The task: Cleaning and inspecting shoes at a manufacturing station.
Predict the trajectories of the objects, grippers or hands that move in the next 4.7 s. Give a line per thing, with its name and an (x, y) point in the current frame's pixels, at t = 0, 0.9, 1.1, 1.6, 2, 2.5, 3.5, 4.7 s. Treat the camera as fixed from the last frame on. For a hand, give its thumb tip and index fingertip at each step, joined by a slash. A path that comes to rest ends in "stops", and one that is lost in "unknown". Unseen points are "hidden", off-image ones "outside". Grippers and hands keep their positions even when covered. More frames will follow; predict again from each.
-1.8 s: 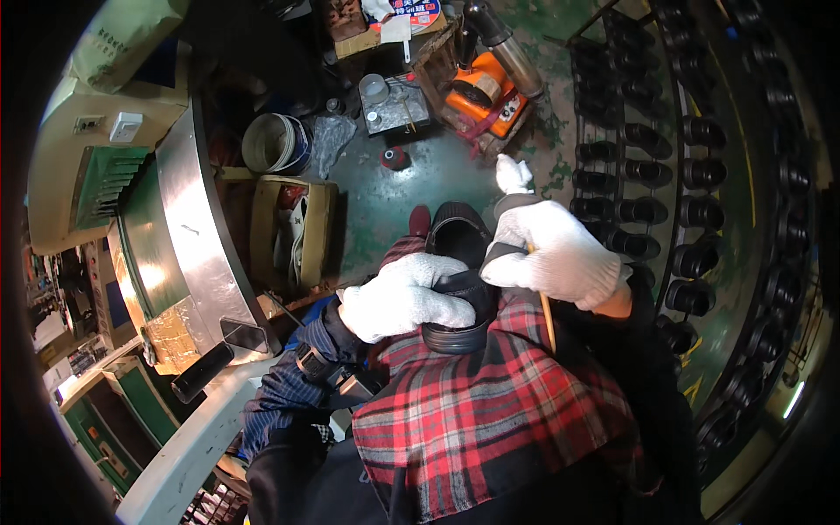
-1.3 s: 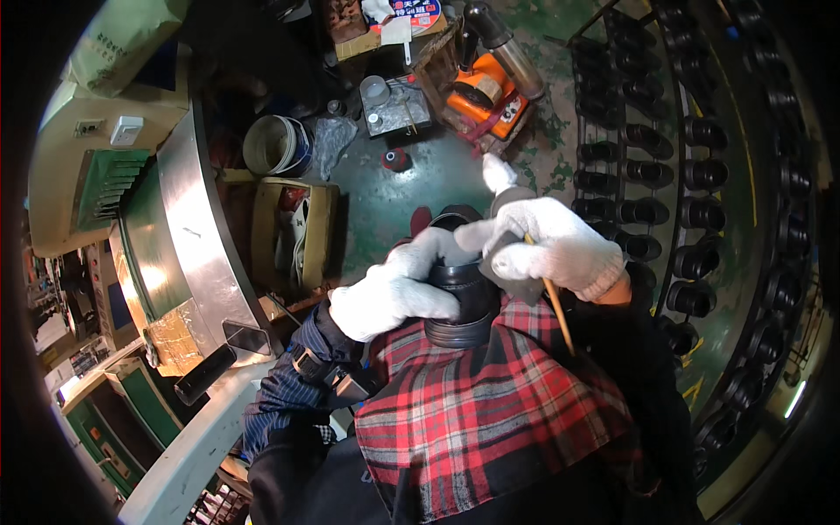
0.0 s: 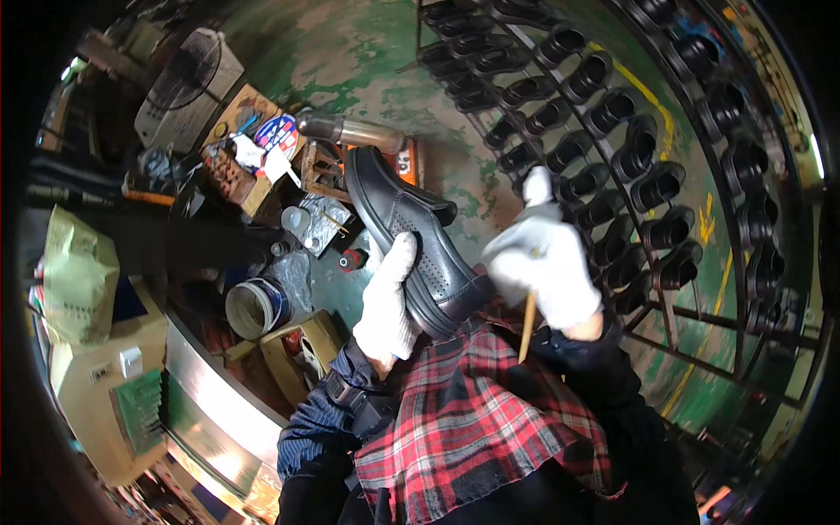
black perforated slip-on shoe: (417, 247) (576, 286) (585, 290) (572, 280) (578, 280) (578, 265) (585, 270) hidden
wooden stick with white swab and disc: (538, 213) (625, 322) (618, 323) (629, 320) (631, 317) (645, 325) (656, 334) (614, 320)
gray rectangular cleaning pad: (508, 249) (591, 339) (585, 342) (594, 340) (597, 331) (605, 332) (621, 343) hidden
left hand: (413, 242)/(422, 225) (590, 269)/(587, 276) (598, 285)/(592, 275) (579, 273)/(577, 271) (590, 259)/(599, 269) (579, 235)/(589, 249) (592, 246)/(594, 261) (395, 283)/(408, 291)
right hand: (509, 269)/(499, 257) (590, 337)/(587, 332) (585, 334)/(590, 327) (595, 328)/(605, 329) (590, 333)/(607, 325) (594, 337)/(615, 324) (615, 345)/(616, 338) (591, 318)/(597, 317)

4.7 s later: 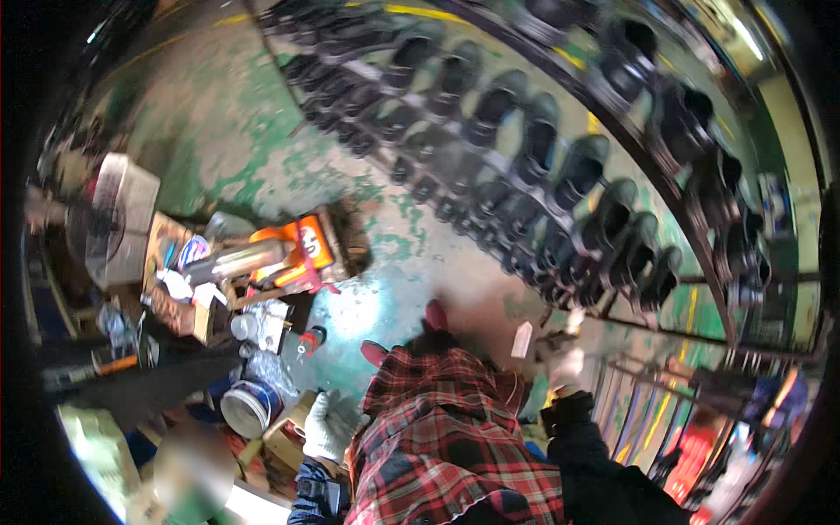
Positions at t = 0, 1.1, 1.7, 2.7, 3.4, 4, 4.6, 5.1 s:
black textured slip-on shoe: hidden (275, 62) (279, 56) (285, 252) (309, 245) (310, 254) (303, 244) (310, 254)
wooden stick with white swab and disc: (570, 336) (330, 118) (294, 60) (348, 195) (343, 195) (341, 205) (336, 191) (355, 211)
gray rectangular cleaning pad: hidden hidden hidden (334, 247) (351, 212) (350, 217) (345, 196) (348, 214)
left hand: (321, 394)/(338, 394) (328, 336)/(332, 333) (293, 272)/(298, 280) (305, 327)/(326, 304) (323, 303)/(340, 290) (336, 319)/(346, 301) (327, 298)/(344, 280) (343, 307)/(351, 289)
right hand: (542, 344)/(550, 338) (321, 144)/(326, 141) (285, 85)/(290, 84) (335, 267)/(325, 254) (343, 203)/(342, 207) (340, 207)/(342, 219) (336, 190)/(333, 196) (336, 202)/(342, 208)

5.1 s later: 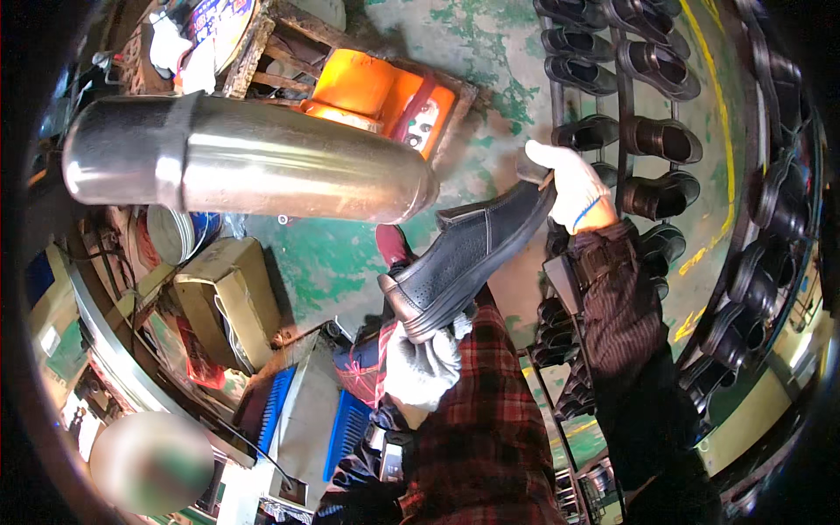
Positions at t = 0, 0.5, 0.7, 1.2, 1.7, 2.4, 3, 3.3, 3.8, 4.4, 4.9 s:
black textured slip-on shoe: (469, 256) (433, 254) (462, 247) (421, 421) hidden hidden hidden hidden hidden hidden hidden
wooden stick with white swab and disc: (545, 181) (525, 147) (577, 166) (582, 259) outside outside hidden hidden hidden hidden hidden
gray rectangular cleaning pad: (532, 172) (530, 193) (587, 218) (572, 323) outside hidden hidden hidden hidden hidden outside
left hand: (412, 311)/(444, 293) (370, 312)/(409, 294) (372, 268)/(407, 246) (365, 436)/(371, 391) outside outside outside outside outside outside outside
right hand: (536, 140)/(528, 150) (537, 162)/(513, 142) (607, 201)/(584, 165) (613, 304)/(591, 299) outside outside outside outside outside outside unknown

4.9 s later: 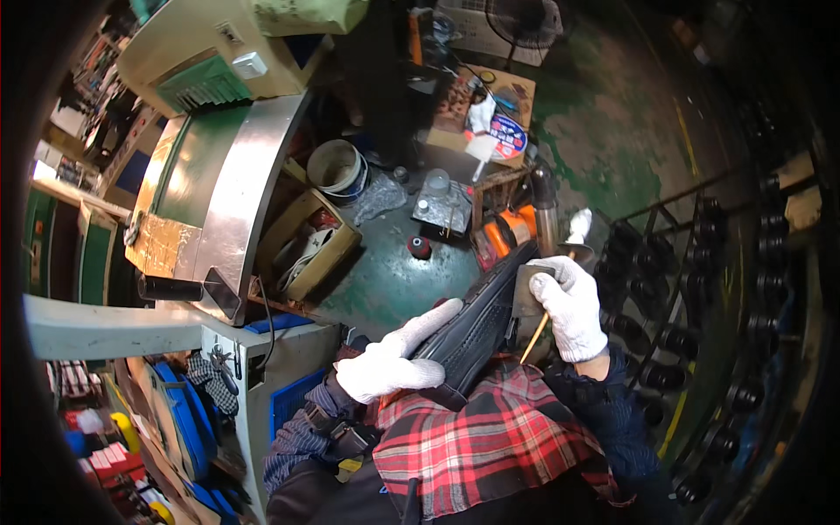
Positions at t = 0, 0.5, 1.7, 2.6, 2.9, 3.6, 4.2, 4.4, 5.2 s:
black textured slip-on shoe: (475, 328) (485, 331) (502, 295) (490, 290) (527, 289) (649, 243) (670, 234) stops
black textured slip-on shoe: (664, 255) (664, 255) (664, 255) (664, 255) (664, 255) (664, 255) (664, 255) (671, 259) (564, 308)
wooden stick with white swab and disc: (575, 249) (613, 255) (618, 244) (600, 267) (633, 289) (659, 246) (671, 233) (668, 245) (561, 345)
gray rectangular cleaning pad: (530, 294) (566, 279) (609, 252) (547, 292) (591, 309) hidden hidden hidden hidden
left hand: (440, 376)/(453, 307) (438, 384)/(455, 315) (444, 325)/(491, 337) (460, 295)/(501, 312) (501, 270)/(540, 302) (453, 335)/(451, 336) (475, 287)/(473, 289) (534, 313)/(531, 313) (533, 311)/(539, 334)
right hand: (534, 280)/(530, 267) (574, 268)/(569, 257) (629, 242)/(604, 221) (553, 295)/(552, 283) (592, 304)/(588, 299) (639, 256)/(640, 254) (656, 223)/(657, 230) (651, 242)/(653, 246) (546, 344)/(546, 332)

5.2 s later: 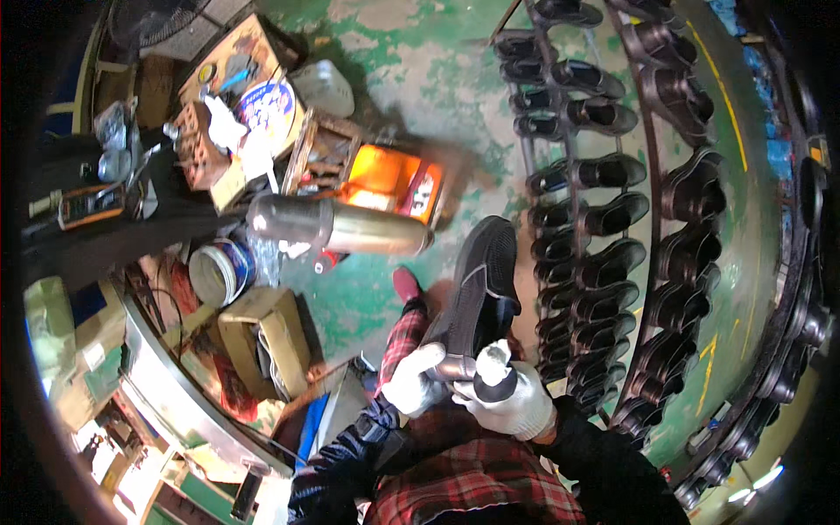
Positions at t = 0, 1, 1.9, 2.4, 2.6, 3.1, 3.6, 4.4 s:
black textured slip-on shoe: (475, 299) (445, 276) (458, 267) (459, 377) (421, 426) (403, 500) (405, 514) (392, 498)
wooden stick with white swab and disc: (495, 381) (474, 184) (495, 184) (547, 260) (569, 351) (540, 476) (566, 501) outside
gray rectangular cleaning pad: hidden (472, 216) (491, 207) (540, 299) (544, 339) (438, 467) (493, 491) outside
left hand: (431, 350)/(465, 359) (422, 329)/(420, 310) (420, 300)/(460, 299) (417, 420)/(431, 378) (383, 479)/(380, 420) outside/(373, 479) outside/(379, 486) (341, 496)/(377, 501)
right hand: (471, 400)/(460, 387) (475, 202)/(464, 192) (481, 192)/(476, 190) (552, 290)/(541, 277) (557, 330)/(552, 312) (439, 466)/(454, 458) (493, 501)/(497, 478) outside

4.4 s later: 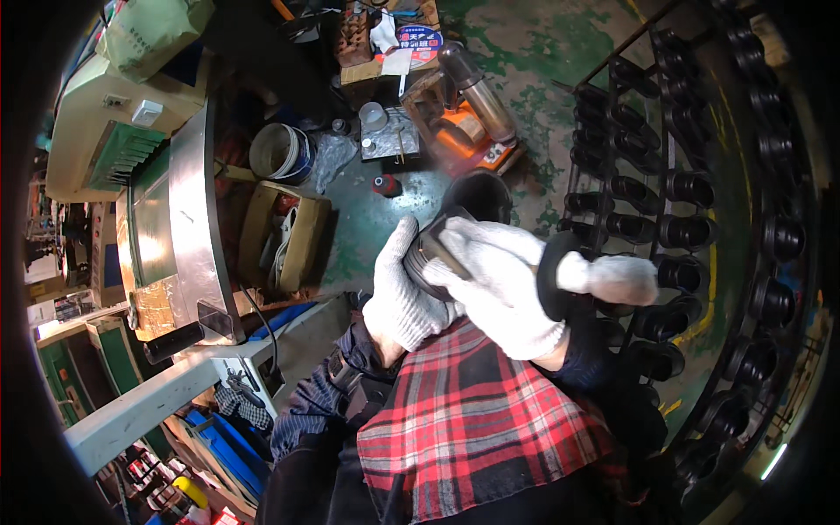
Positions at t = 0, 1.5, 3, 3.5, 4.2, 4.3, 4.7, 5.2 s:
black textured slip-on shoe: (459, 223) (452, 198) (457, 282) (514, 273) (473, 281) (476, 276) stops
wooden stick with white swab and disc: (562, 276) (568, 179) (585, 188) (621, 191) (646, 212) (634, 218) (605, 231) (585, 240)
gray rectangular cleaning pad: (445, 249) (502, 256) (548, 219) (615, 233) (597, 245) (580, 260) (554, 266) (534, 284)
left hand: (396, 221)/(446, 217) (410, 263)/(451, 262) (391, 297)/(405, 277) (441, 367)/(399, 331) (447, 302)/(468, 287) (452, 295)/(471, 282) (465, 305)/(481, 288) (481, 300)/(492, 289)
right hand: (446, 285)/(431, 257) (500, 246)/(502, 230) (559, 201)/(547, 192) (635, 234)/(606, 225) (594, 231)/(583, 221) (583, 246)/(575, 242) (540, 270)/(556, 267) (532, 273)/(544, 268)

